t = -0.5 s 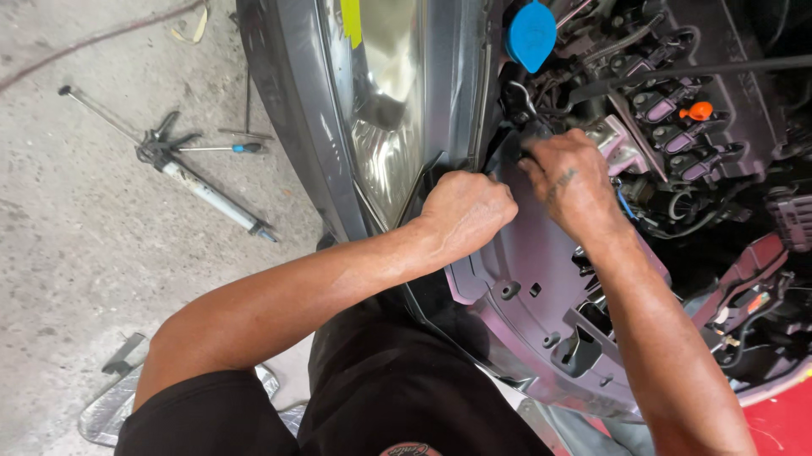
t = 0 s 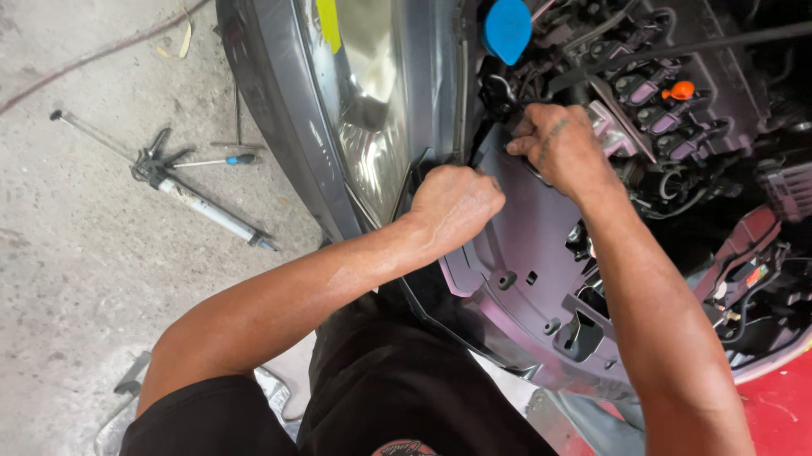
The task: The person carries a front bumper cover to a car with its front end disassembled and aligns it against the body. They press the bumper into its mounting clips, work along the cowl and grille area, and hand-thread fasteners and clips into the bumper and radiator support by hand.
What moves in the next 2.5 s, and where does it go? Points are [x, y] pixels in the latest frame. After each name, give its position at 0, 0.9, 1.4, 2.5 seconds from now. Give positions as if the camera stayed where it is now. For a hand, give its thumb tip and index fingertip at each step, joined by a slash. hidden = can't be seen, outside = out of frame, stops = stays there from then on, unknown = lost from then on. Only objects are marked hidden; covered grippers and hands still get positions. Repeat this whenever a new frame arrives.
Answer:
small black plastic push clip: hidden hidden [488, 355] [547, 338]
left hand: [472, 201]/[471, 202] [487, 300]/[492, 268] [481, 352]/[484, 343] [522, 323]/[546, 300]
right hand: [513, 141]/[522, 134] [476, 321]/[484, 301] [494, 368]/[498, 354] [548, 345]/[555, 337]

